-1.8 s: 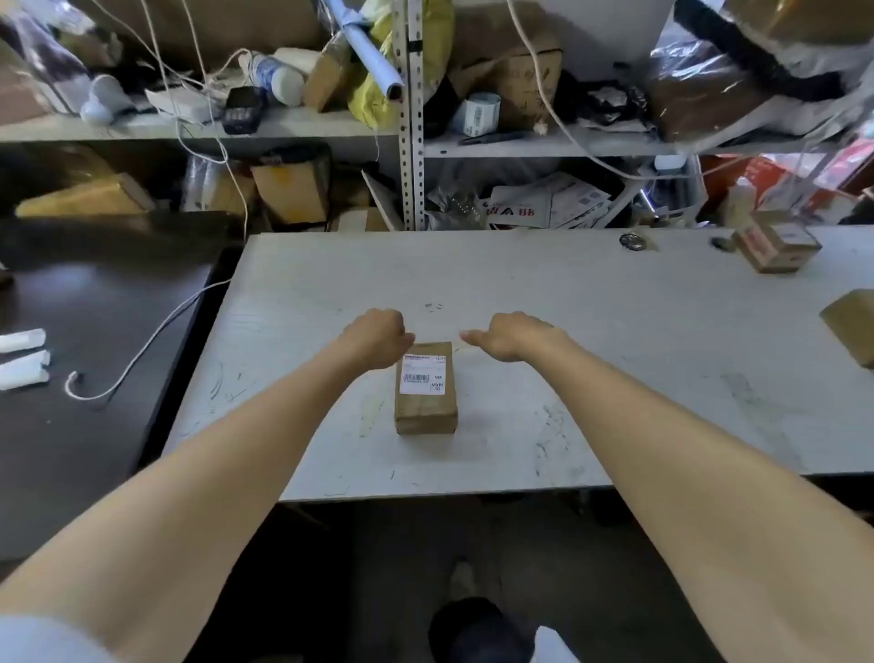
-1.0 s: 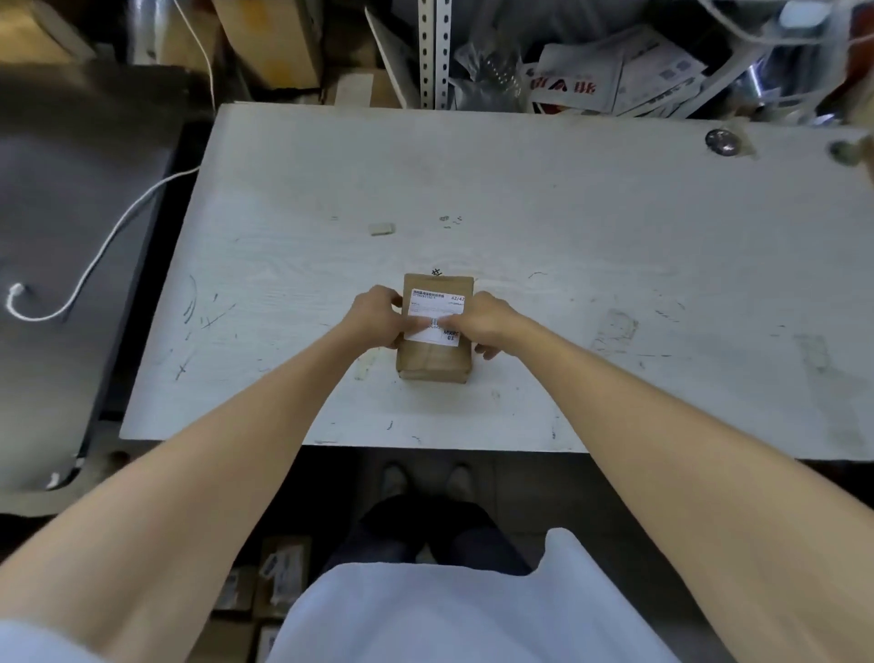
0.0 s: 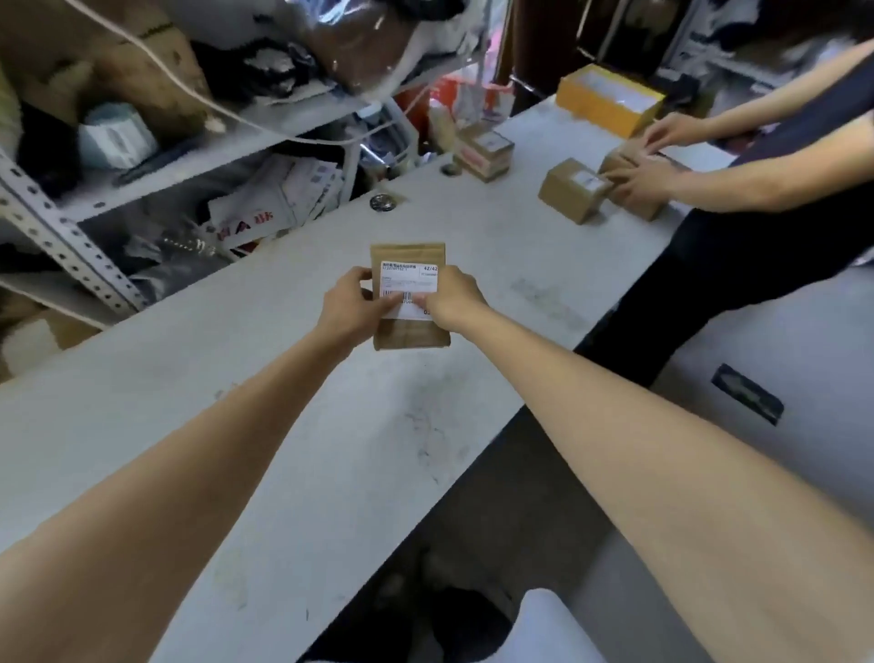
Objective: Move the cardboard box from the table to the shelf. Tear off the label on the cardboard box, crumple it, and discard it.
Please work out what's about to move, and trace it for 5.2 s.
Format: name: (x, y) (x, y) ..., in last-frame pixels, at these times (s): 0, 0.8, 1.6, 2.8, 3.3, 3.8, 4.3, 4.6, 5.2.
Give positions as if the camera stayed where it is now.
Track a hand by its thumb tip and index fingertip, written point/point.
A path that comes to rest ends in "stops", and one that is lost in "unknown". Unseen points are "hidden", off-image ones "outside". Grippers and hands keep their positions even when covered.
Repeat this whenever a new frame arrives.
small brown cardboard box with white label: (410, 295) outside outside hidden hidden hidden outside outside outside
left hand: (400, 294)/(380, 276) outside outside unknown
right hand: (413, 294)/(423, 277) outside outside unknown

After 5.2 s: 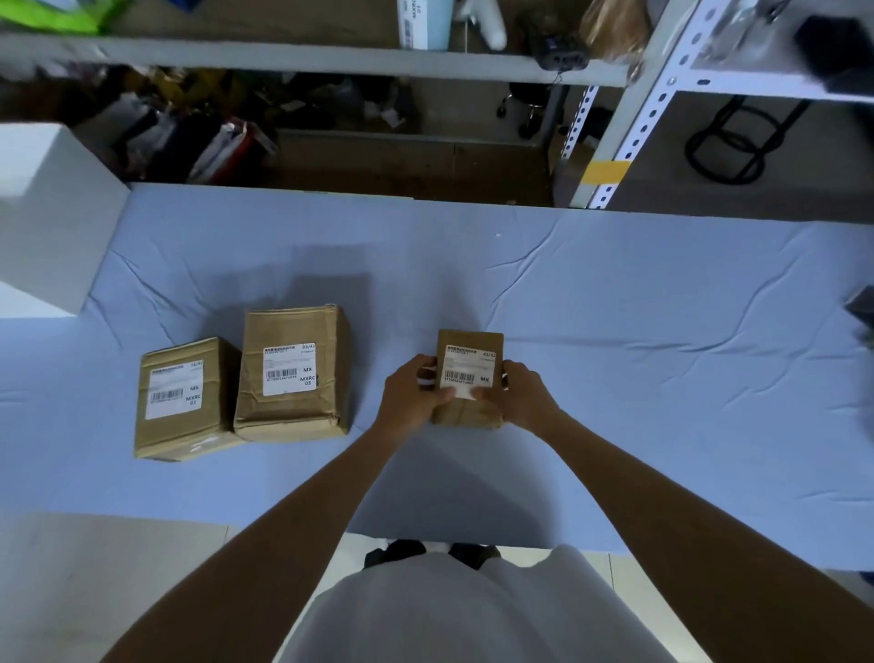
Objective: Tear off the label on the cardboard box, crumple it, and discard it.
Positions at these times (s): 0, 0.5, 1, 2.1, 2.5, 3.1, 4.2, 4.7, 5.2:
left hand: (456, 390)/(441, 369) (450, 386)/(444, 345) (451, 385)/(444, 351) (448, 384)/(442, 351) (447, 386)/(446, 351) (445, 388)/(440, 354) (448, 384)/(438, 348) (441, 390)/(446, 358) (447, 386)/(439, 354)
right hand: (473, 389)/(484, 375) (473, 414)/(486, 381) stops

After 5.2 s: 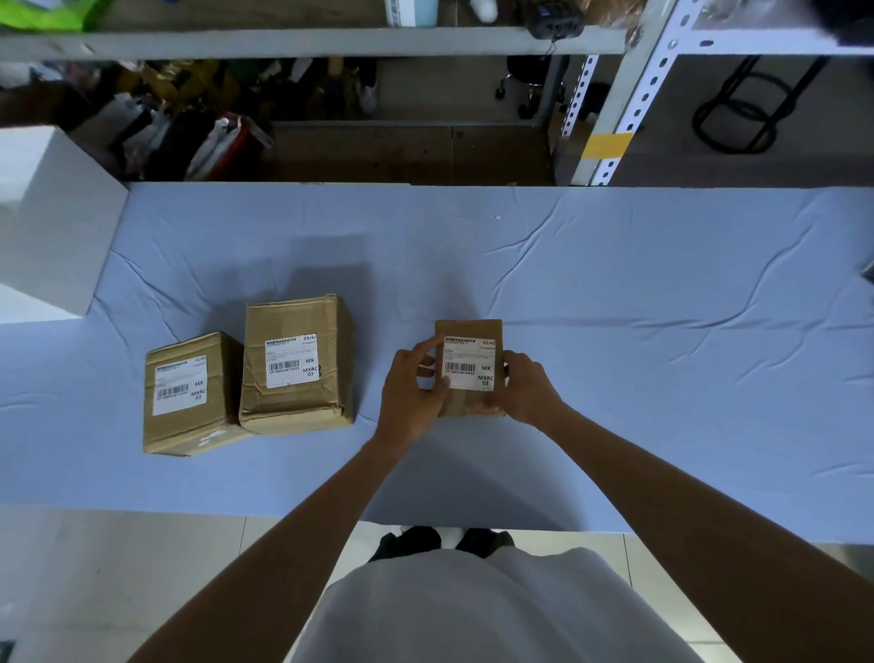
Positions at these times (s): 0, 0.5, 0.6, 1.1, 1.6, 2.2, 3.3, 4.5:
left hand: (450, 371)/(440, 339) (451, 378)/(440, 342) (451, 377)/(439, 340) (448, 376)/(448, 346) (435, 336)/(435, 323) (447, 354)/(430, 335) (448, 367)/(440, 348) (451, 368)/(440, 346)

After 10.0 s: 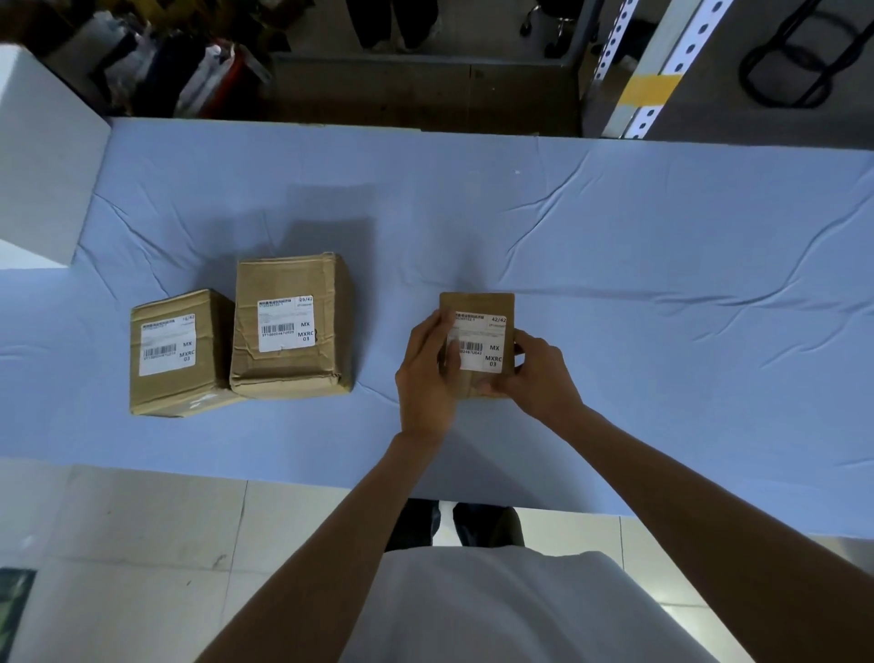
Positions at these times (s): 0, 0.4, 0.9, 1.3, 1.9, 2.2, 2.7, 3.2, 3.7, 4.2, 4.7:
left hand: (451, 339)/(447, 313) (453, 336)/(446, 313) (456, 343)/(447, 311) (456, 355)/(449, 311) (453, 335)/(448, 320) (444, 319)/(444, 317) (442, 307)/(443, 318) (440, 316)/(443, 321) (439, 318)/(441, 317) (442, 307)/(438, 313) (423, 315)/(432, 313)

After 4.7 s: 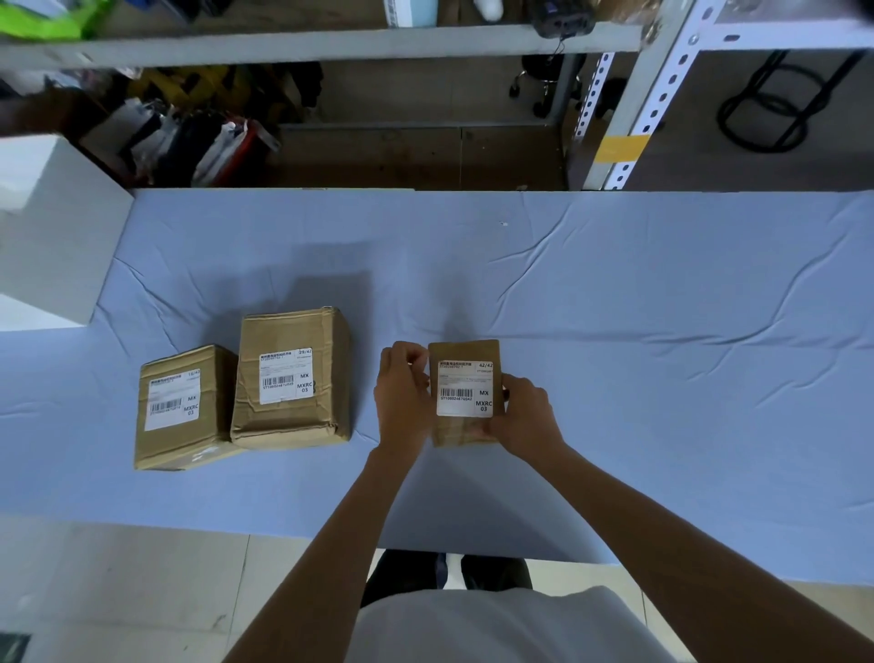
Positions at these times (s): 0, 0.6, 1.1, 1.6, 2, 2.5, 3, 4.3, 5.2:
left hand: (416, 364)/(424, 362) (438, 357)/(437, 366) (436, 355)/(438, 368) (423, 369)/(431, 363) (448, 361)/(443, 363) (444, 358)/(443, 373) (443, 366)/(439, 363) (443, 366)/(440, 373) (444, 367)/(437, 372)
right hand: (484, 418)/(481, 394) (485, 424)/(482, 394) (482, 421)/(487, 401) (479, 419)/(484, 394) (479, 420)/(486, 397) (480, 423)/(485, 395) (483, 420)/(485, 396) (474, 462)/(482, 376) (478, 452)/(500, 341)

